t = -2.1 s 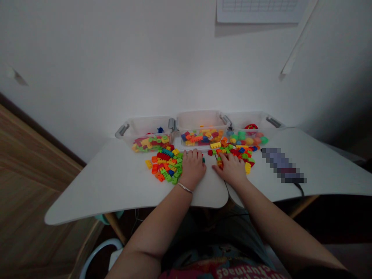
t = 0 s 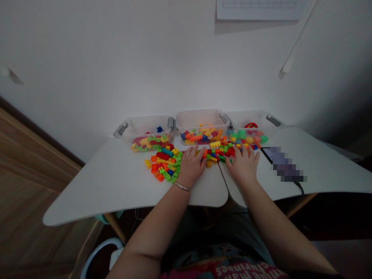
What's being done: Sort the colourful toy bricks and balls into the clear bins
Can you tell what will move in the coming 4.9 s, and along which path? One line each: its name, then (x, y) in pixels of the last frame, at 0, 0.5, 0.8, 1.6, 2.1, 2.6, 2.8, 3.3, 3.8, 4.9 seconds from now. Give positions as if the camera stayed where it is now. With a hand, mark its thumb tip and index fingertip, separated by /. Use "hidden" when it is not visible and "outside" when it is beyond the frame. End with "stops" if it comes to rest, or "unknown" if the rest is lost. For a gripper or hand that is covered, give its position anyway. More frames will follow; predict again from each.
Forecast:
pile of colourful toy bricks: (226, 153) (224, 155) (223, 154) (221, 156) (214, 154) (203, 154) (212, 157) (213, 156) (217, 155) (217, 153)
long green brick: (222, 158) (223, 162) (223, 163) (222, 166) (222, 166) (220, 163) (220, 162) (219, 160) (223, 160) (225, 133)
left hand: (205, 159)/(204, 148) (205, 162)/(205, 150) (209, 165)/(212, 157) (205, 161)/(205, 155) (203, 160)/(202, 149) (197, 154)/(199, 143) (204, 158)/(204, 147) (212, 170)/(214, 159) (209, 170)/(210, 160) (204, 160)/(201, 150)
right hand: (226, 156)/(233, 147) (228, 157)/(236, 150) (222, 157)/(231, 148) (226, 155)/(229, 151) (215, 147)/(216, 143) (205, 148)/(204, 141) (217, 155)/(219, 147) (215, 162)/(216, 153) (222, 162)/(227, 155) unknown

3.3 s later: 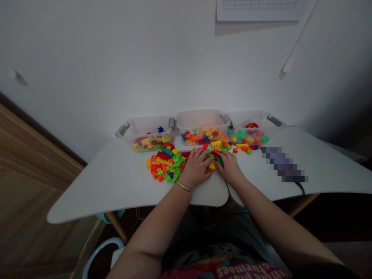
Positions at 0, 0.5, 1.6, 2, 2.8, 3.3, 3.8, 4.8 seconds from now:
long green brick: (219, 160) (224, 160) (226, 133) (227, 122) (206, 132) stops
left hand: (212, 170)/(214, 159) (209, 170)/(210, 160) (205, 160)/(201, 150) (203, 161)/(200, 150) stops
right hand: (215, 162)/(216, 153) (223, 161)/(228, 155) unknown

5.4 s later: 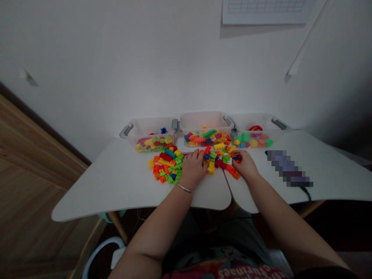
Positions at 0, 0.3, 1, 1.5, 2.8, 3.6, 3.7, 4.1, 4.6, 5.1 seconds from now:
small orange brick: hidden (233, 155) (242, 143) (226, 120) hidden hidden hidden hidden hidden hidden
small lime green brick: hidden hidden hidden hidden (226, 158) (227, 157) (227, 157) (234, 145) (222, 117) hidden
right hand: (233, 160)/(232, 154) (234, 159)/(232, 154) (242, 143)/(243, 140) (227, 120)/(229, 121) (224, 130)/(219, 129) (226, 159)/(225, 156) (227, 159)/(226, 155) (232, 147)/(234, 142) (220, 119)/(221, 116) (219, 122)/(220, 119)

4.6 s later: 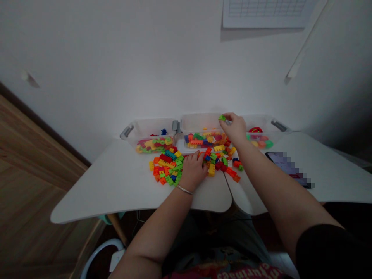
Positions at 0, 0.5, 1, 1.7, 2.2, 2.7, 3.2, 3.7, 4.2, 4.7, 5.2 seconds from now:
small blue brick: (208, 158) (208, 158) (208, 158) (209, 159) (214, 156) (234, 127) (221, 114) hidden hidden hidden hidden
right hand: (221, 121)/(222, 117) (220, 123)/(221, 121) (210, 147)/(207, 145) (207, 163)/(206, 156) (213, 158)/(211, 153) (235, 129)/(236, 126) (221, 114)/(222, 111) (218, 122)/(219, 115) (210, 159)/(209, 153) (208, 158)/(206, 152) (211, 157)/(206, 154)

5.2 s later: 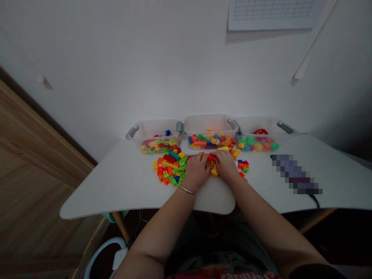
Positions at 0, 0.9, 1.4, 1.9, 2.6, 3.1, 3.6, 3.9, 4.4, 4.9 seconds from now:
red-orange square brick: (212, 157) (238, 120) (220, 114) hidden hidden hidden hidden hidden hidden hidden
yellow brick: (214, 171) (214, 171) (214, 171) (214, 171) (214, 170) (214, 170) (215, 171) (215, 172) (219, 169) (220, 160)
right hand: (215, 159)/(210, 155) (233, 125)/(239, 119) (217, 119)/(222, 114) (217, 122)/(217, 119) (215, 166)/(212, 161) (212, 173)/(211, 168) (215, 174)/(210, 168) (213, 173)/(211, 172) (217, 171)/(213, 167) (219, 161)/(219, 161)

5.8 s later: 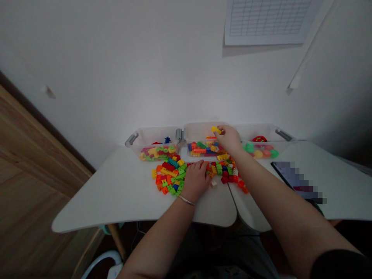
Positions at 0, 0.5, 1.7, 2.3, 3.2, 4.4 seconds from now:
yellow brick: (216, 130) (211, 141) hidden hidden hidden hidden
orange brick: hidden hidden (209, 166) (210, 166) (210, 164) (215, 132)
right hand: (214, 132)/(216, 130) (217, 134)/(213, 131) (210, 169)/(208, 164) (212, 168)/(209, 163) (212, 169)/(208, 167) (212, 133)/(214, 131)

